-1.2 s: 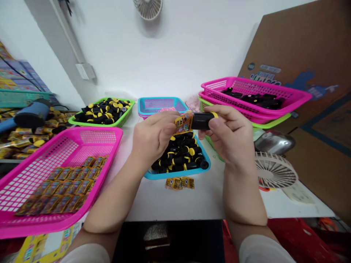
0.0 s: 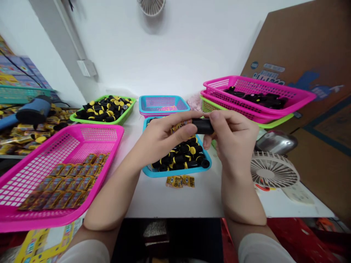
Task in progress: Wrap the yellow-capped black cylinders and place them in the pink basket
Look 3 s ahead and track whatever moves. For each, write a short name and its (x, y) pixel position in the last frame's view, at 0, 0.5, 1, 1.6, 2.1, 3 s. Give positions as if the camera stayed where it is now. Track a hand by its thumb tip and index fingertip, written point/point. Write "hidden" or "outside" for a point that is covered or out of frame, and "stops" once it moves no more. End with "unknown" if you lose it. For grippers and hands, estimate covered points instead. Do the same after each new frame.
yellow-capped black cylinder: (204, 126) (199, 132) (193, 132) (189, 131) (189, 143) (178, 135)
yellow printed wrapper sleeve: (181, 127) (177, 134) (177, 132) (179, 135) (178, 136) (177, 139)
left hand: (197, 126)/(203, 116) (192, 144)/(197, 110) (179, 136)/(197, 112) (189, 139)/(190, 86) unknown
right hand: (210, 111)/(204, 121) (200, 130)/(202, 126) (182, 139)/(191, 129) (187, 139)/(190, 117) (192, 151)/(183, 140) (172, 148)/(167, 131)

